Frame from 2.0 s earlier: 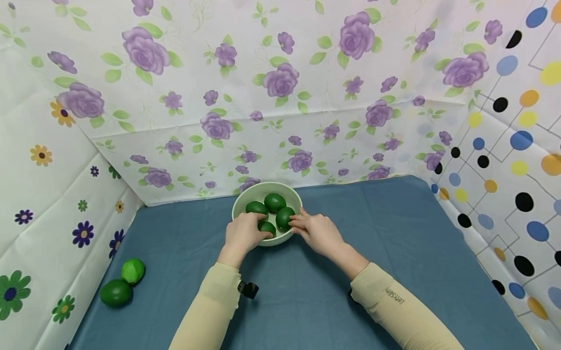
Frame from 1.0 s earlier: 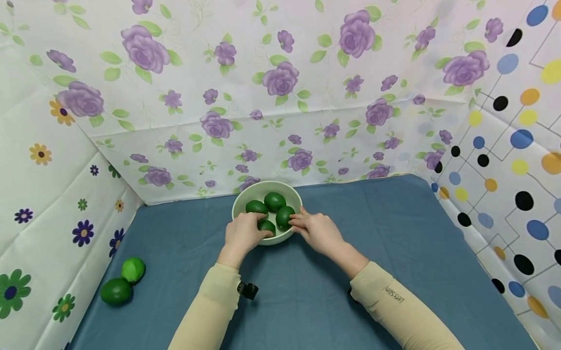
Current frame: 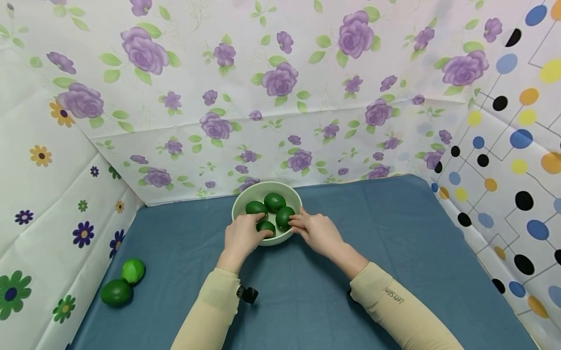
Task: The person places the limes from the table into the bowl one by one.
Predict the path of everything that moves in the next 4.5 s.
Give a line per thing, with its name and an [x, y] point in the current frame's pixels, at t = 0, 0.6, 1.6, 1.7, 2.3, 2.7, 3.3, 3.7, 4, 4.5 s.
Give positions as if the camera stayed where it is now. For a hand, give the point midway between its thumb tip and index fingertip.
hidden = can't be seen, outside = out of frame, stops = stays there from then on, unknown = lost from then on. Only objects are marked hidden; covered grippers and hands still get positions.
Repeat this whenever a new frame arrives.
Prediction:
left hand: [267, 222] [267, 222] [267, 221] [266, 221] [265, 219] [260, 217] [251, 216] [239, 220] [228, 225] [215, 232]

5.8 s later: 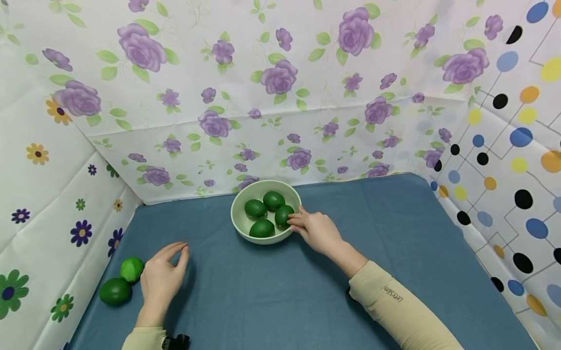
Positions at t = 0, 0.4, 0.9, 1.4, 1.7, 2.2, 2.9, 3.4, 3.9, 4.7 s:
left hand: [188, 244] [177, 245] [165, 246] [157, 252] [150, 254] [143, 258] stops

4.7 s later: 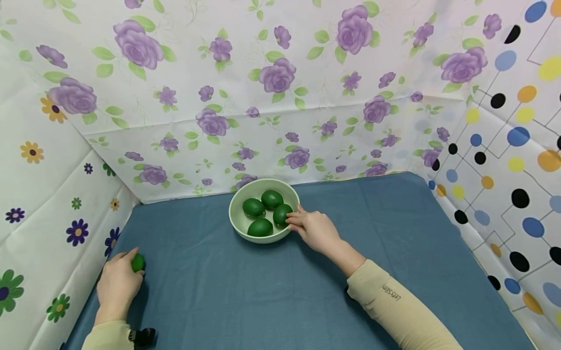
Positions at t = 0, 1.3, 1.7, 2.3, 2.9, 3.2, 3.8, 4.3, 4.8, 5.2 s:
bright green lime: [136, 263] [161, 255] [172, 253] [185, 246] [193, 245] [196, 244] [202, 240] [207, 237] [215, 231] [222, 228]
left hand: [140, 257] [169, 248] [178, 246] [192, 240] [199, 238] [202, 237] [208, 234] [213, 231] [221, 225] [227, 222]

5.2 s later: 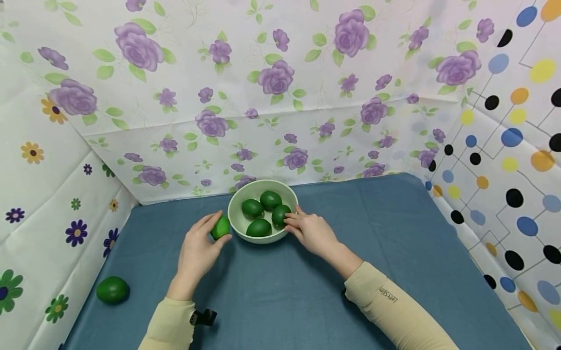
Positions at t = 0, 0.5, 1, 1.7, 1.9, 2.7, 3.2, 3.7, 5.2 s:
bright green lime: [221, 227] [229, 224] [238, 220] [247, 216] [250, 213] [259, 208] [265, 208] stops
left hand: [226, 222] [234, 219] [243, 215] [251, 210] [253, 208] [263, 202] [268, 203] [271, 203] [261, 204]

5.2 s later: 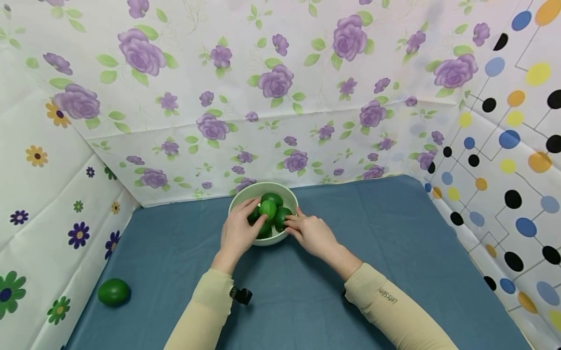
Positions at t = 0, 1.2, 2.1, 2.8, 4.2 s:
dark green lime: [114, 292] [114, 292] [114, 292] [116, 289] [152, 268]
left hand: [261, 206] [186, 236] [129, 273] [127, 284] [161, 260]

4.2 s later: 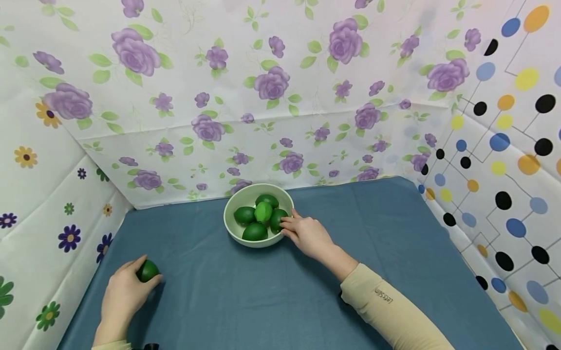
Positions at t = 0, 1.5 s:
dark green lime: [146, 271] [241, 223]
left hand: [155, 263] [246, 215]

